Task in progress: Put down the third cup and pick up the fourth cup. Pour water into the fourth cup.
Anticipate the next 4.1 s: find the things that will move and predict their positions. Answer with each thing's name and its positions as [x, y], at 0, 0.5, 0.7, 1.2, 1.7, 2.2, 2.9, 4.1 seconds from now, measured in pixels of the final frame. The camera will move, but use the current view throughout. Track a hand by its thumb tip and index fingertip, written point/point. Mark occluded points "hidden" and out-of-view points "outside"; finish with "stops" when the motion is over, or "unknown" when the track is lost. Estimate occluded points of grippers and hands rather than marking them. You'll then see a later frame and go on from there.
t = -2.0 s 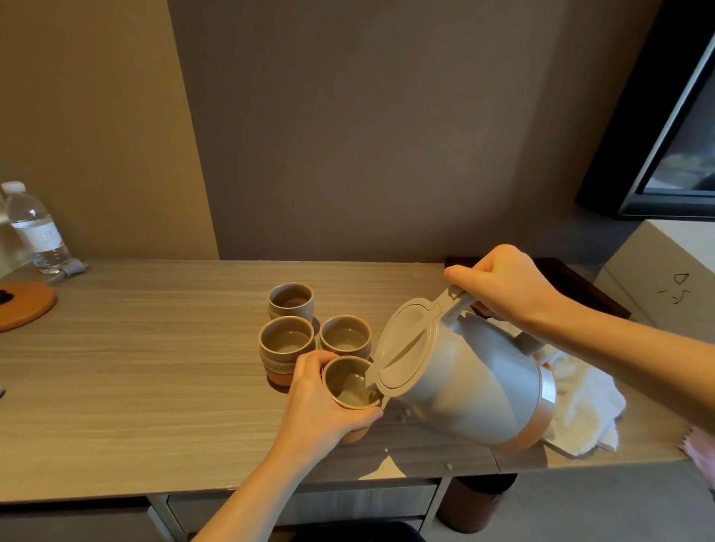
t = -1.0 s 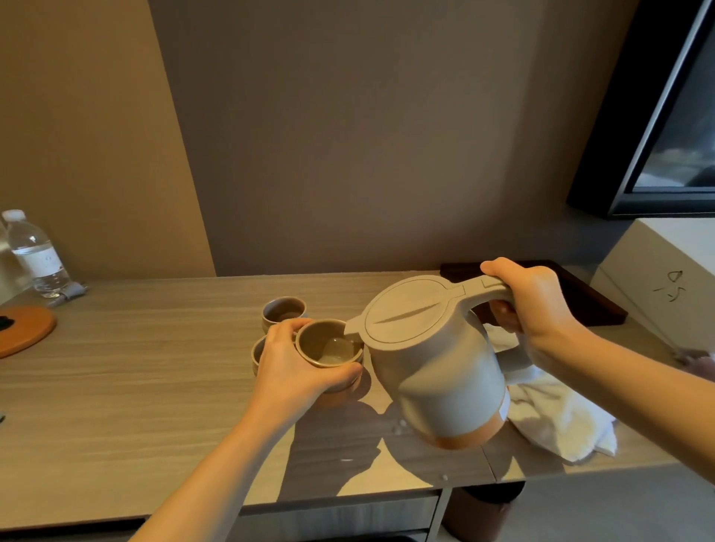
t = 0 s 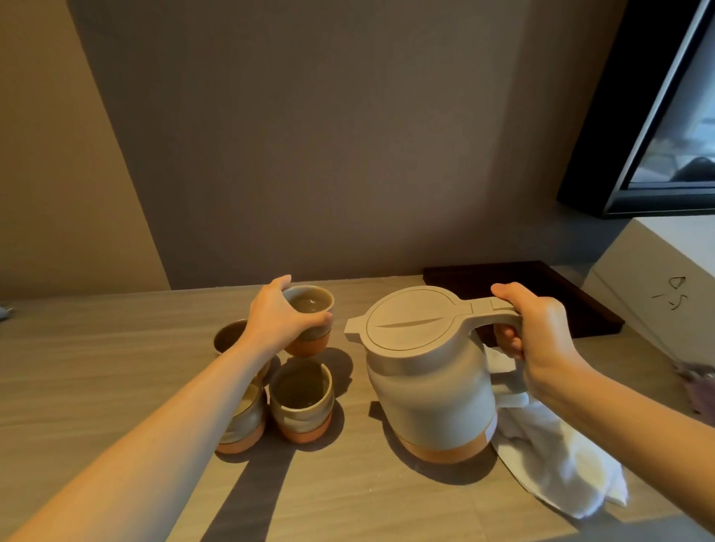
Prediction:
grey kettle with orange base: [429, 374] [428, 375] [426, 377] [414, 390] [408, 391] [411, 397] [400, 409] [425, 459]
ceramic cup with orange base: [307, 320] [317, 337] [314, 340] [303, 342] stops
ceramic cup with orange base: [234, 340] [234, 340] [234, 340] [234, 340] [244, 345] [233, 332] [209, 361] [279, 464]
left hand: [332, 314]/[291, 272] [333, 344]/[305, 307] [330, 352]/[302, 305] [286, 321]/[264, 287] [264, 359]/[226, 330] [258, 337]/[219, 307] [255, 346]/[209, 306] [322, 496]/[288, 404]
right hand: [495, 284]/[492, 318] [489, 293]/[485, 322] [487, 294]/[482, 323] [474, 299]/[479, 342] [465, 297]/[466, 337] [467, 299]/[463, 334] [480, 278]/[482, 329] [438, 322]/[451, 370]

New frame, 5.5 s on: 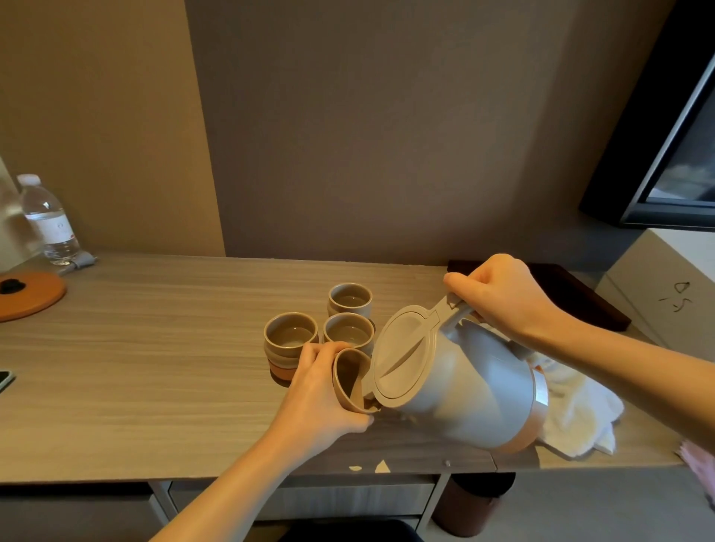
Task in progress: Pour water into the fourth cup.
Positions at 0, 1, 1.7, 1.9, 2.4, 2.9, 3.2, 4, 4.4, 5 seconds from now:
ceramic cup with orange base: [352, 381] [361, 396] [359, 397] stops
left hand: [380, 418]/[356, 350] [392, 433]/[364, 365] [392, 433]/[364, 369] [392, 432]/[361, 367] [392, 434]/[361, 373] [392, 432]/[359, 374] [392, 431]/[358, 374] stops
right hand: [445, 275]/[458, 311] [447, 286]/[482, 319] [442, 284]/[483, 314] [438, 284]/[480, 314] [436, 282]/[473, 312] [433, 284]/[479, 307] [431, 281]/[473, 308] [424, 278]/[470, 299] stops

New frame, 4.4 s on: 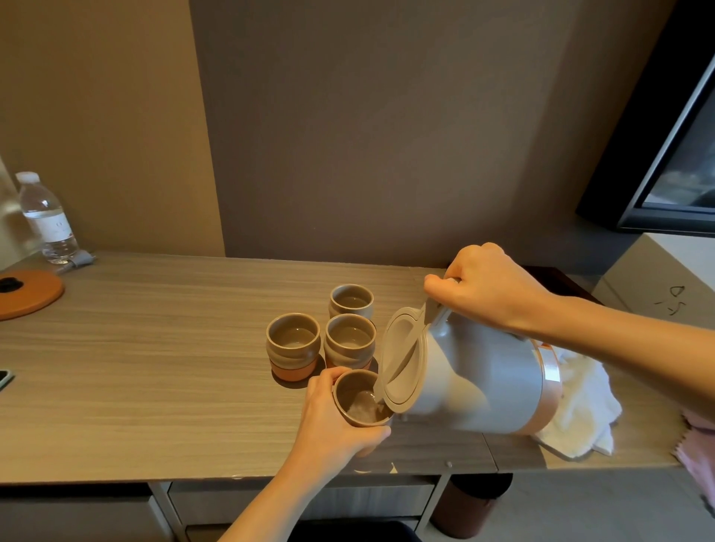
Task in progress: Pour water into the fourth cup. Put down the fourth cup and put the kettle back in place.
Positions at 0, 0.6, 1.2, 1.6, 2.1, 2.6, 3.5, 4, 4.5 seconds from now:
grey kettle with orange base: [469, 372] [470, 374] [460, 366] [455, 339] [445, 324] [426, 323] stops
ceramic cup with orange base: [361, 400] [360, 399] [356, 369] [360, 318] [335, 260] [319, 280] [331, 280] stops
left hand: [396, 432]/[359, 373] [394, 430]/[357, 372] [383, 391]/[338, 334] [374, 337]/[335, 289] [342, 266]/[304, 239] [323, 294]/[294, 271] [342, 272]/[311, 243] [393, 279]/[387, 279] [399, 282]/[389, 280]
right hand: [428, 279]/[475, 299] [430, 279]/[476, 303] [485, 262]/[488, 296] [518, 246]/[530, 281] [506, 252]/[500, 278] [481, 266]/[473, 286] [485, 269]/[476, 288] [488, 272]/[478, 288] [480, 277]/[478, 295]

